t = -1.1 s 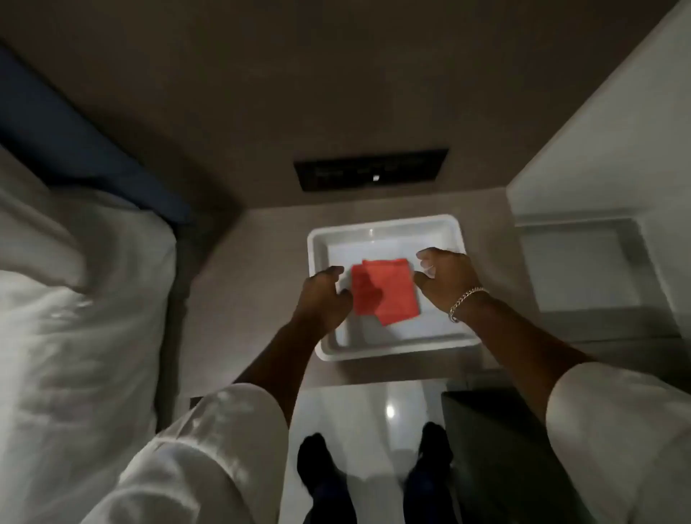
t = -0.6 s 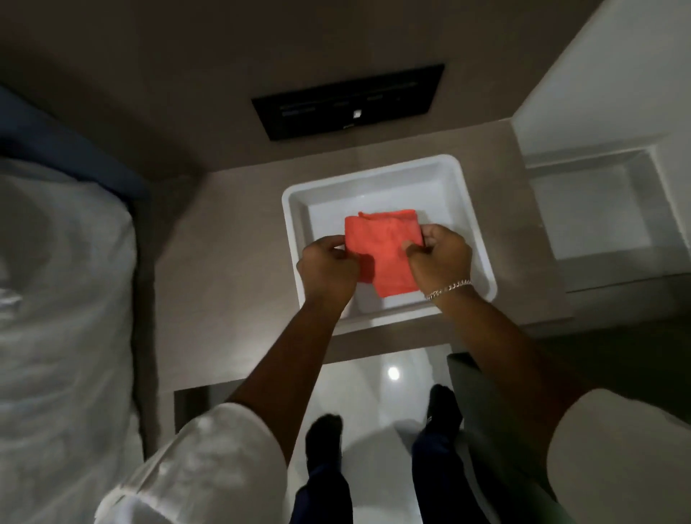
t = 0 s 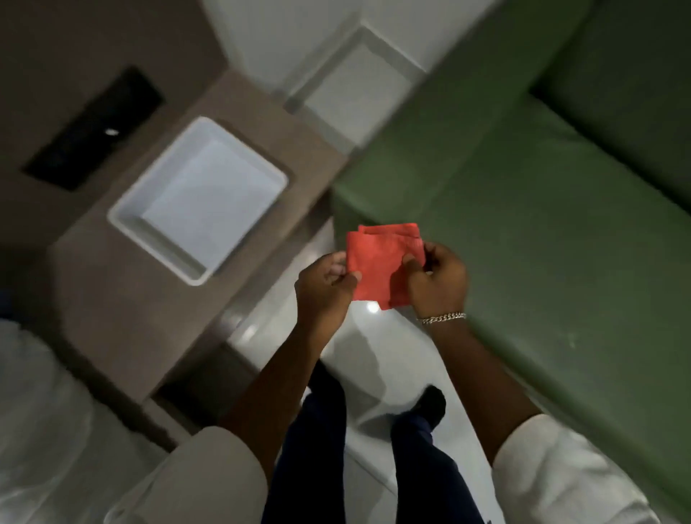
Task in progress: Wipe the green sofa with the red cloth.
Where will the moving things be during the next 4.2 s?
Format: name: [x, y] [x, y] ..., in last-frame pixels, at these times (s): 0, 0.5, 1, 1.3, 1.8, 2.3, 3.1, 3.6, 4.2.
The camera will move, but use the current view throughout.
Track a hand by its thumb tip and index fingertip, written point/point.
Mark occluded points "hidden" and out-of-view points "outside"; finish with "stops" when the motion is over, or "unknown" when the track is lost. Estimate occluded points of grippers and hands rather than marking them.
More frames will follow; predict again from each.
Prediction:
folded red cloth: [385, 264] [572, 344] [595, 340] [602, 342] [664, 359] outside outside outside outside
left hand: [359, 275]/[362, 260] [547, 347]/[545, 324] [523, 315]/[527, 278] [525, 307]/[531, 271] [616, 353]/[618, 312] outside outside outside outside
right hand: [408, 259]/[411, 251] [592, 351]/[592, 340] [576, 332]/[593, 325] [581, 341]/[599, 328] [636, 363]/[655, 345] outside outside outside outside

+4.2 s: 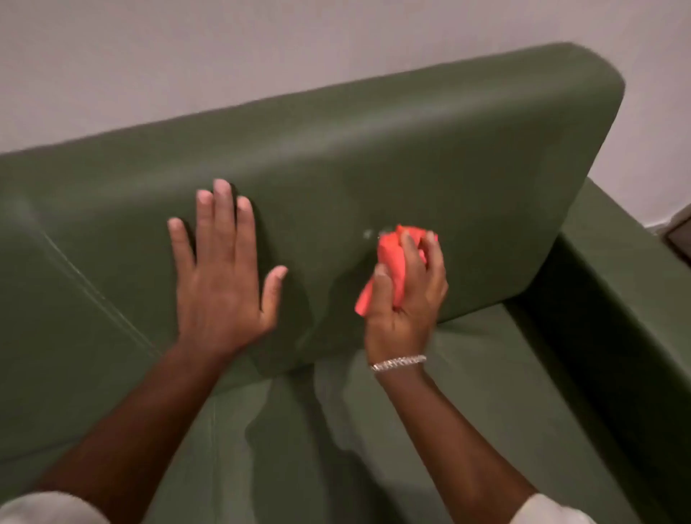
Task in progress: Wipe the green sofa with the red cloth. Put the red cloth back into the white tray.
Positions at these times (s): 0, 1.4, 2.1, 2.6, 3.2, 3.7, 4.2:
folded red cloth: [397, 267] [118, 228] outside outside outside hidden hidden
left hand: [275, 261]/[231, 198] outside outside outside outside unknown
right hand: [382, 264]/[401, 230] [82, 227]/[129, 185] outside outside outside unknown

